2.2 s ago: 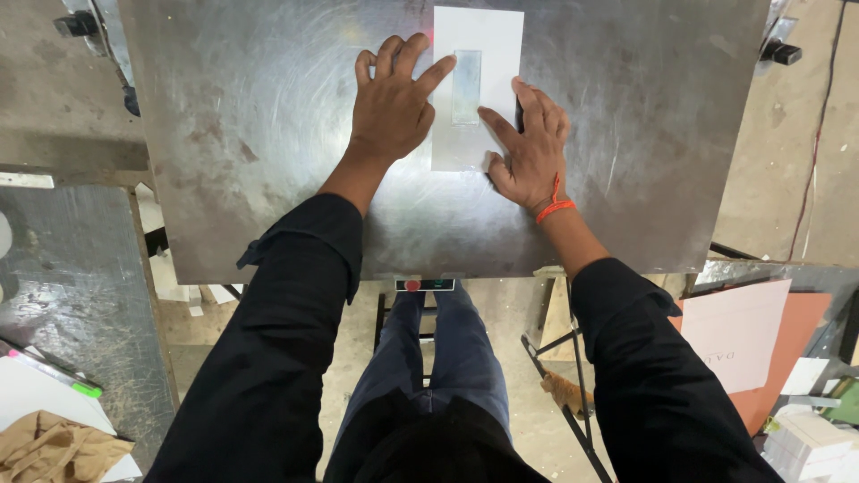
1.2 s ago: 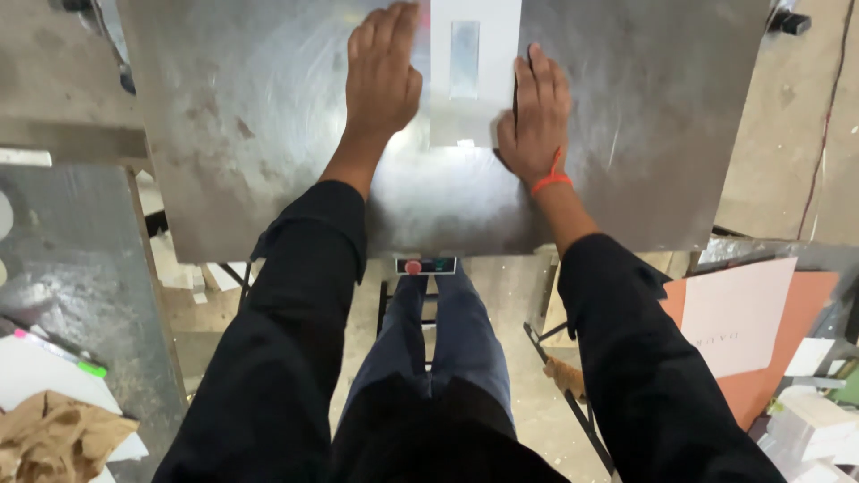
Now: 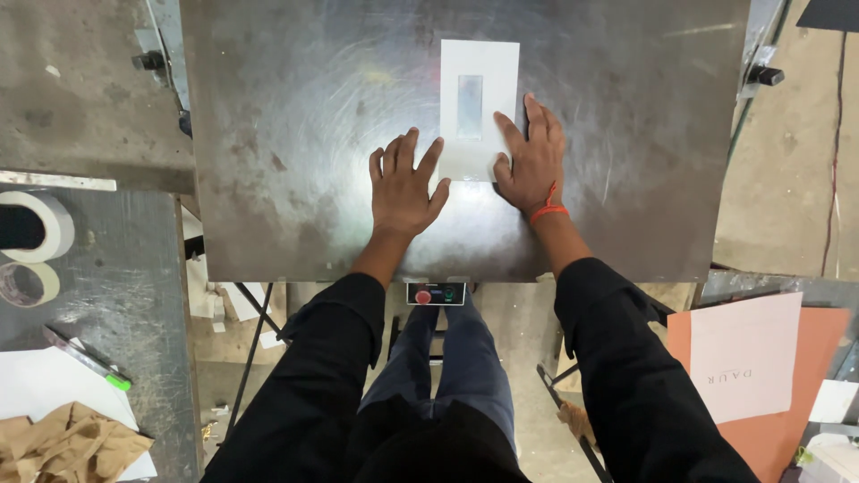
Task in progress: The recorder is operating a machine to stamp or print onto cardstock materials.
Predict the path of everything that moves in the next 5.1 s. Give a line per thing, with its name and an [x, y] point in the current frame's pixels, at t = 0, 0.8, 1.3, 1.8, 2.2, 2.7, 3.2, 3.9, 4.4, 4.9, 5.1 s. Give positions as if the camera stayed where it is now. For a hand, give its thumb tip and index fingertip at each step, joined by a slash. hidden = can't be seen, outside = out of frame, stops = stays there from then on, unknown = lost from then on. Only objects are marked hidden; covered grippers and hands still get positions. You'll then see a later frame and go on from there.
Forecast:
small rectangular metal die plate: [470, 106] [470, 106] [470, 106] [470, 106] [470, 106] [470, 106] [470, 106] [470, 123] [473, 121] [476, 129] [476, 129]
left hand: [445, 182]/[438, 141] [447, 181]/[437, 138] [447, 180]/[437, 137] [445, 183]/[421, 136] [448, 184]/[426, 137] [455, 180]/[442, 145] [463, 188]/[449, 147] [451, 153]/[454, 105] [449, 150]/[456, 102] [446, 147]/[444, 96] [449, 145]/[436, 89]
right hand: [503, 157]/[501, 117] [501, 155]/[499, 115] [500, 157]/[500, 114] [500, 160]/[498, 118] [504, 161]/[503, 116] [510, 157]/[514, 116] [515, 171]/[518, 123] [502, 176]/[494, 143] [499, 171]/[494, 130] [502, 168]/[504, 123] [506, 164]/[507, 119]

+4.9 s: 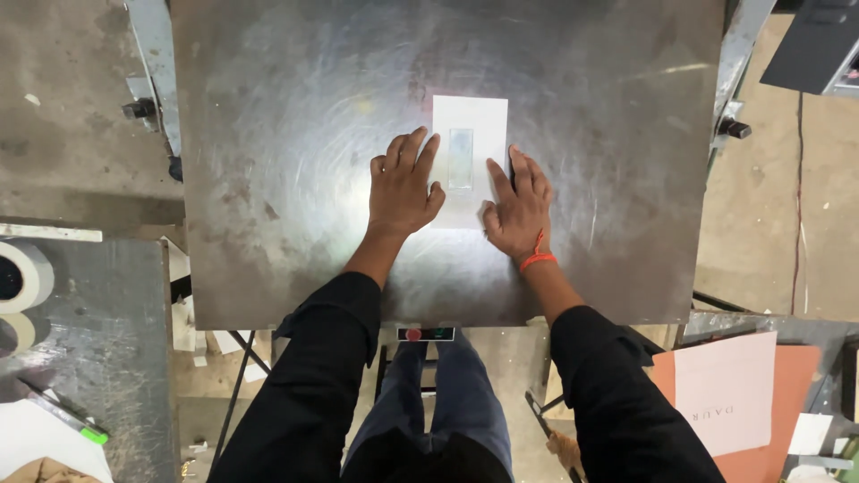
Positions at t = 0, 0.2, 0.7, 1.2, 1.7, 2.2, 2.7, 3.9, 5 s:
left hand: [434, 187]/[432, 139] [436, 185]/[425, 132] [384, 376]/[380, 358] [335, 421]/[339, 426] [439, 362]/[437, 354] [471, 418]/[466, 411] [500, 407]/[489, 395] [477, 347]/[477, 344] [469, 297]/[470, 296]
right hand: [489, 208]/[490, 165] [492, 204]/[493, 162] [512, 375]/[515, 359] [647, 383]/[629, 386] [821, 262]/[781, 256] outside [847, 131]/[842, 129] [666, 362]/[677, 318] [794, 222]/[786, 213]

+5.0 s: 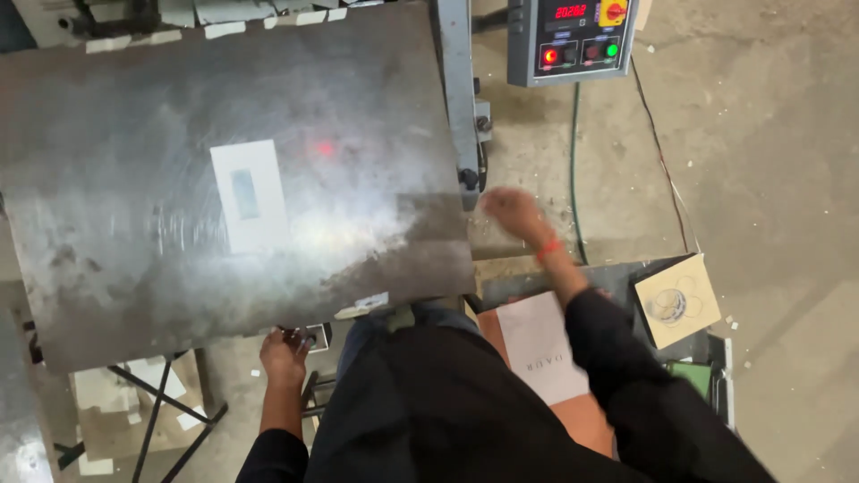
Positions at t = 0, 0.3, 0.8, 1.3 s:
left hand: [277, 327]/[283, 326] [287, 330]/[296, 328] [282, 335]/[305, 314] [283, 341]/[306, 325]
right hand: [484, 204]/[485, 197] [570, 85]/[580, 55] [561, 86]/[578, 46] [538, 94]/[565, 70]

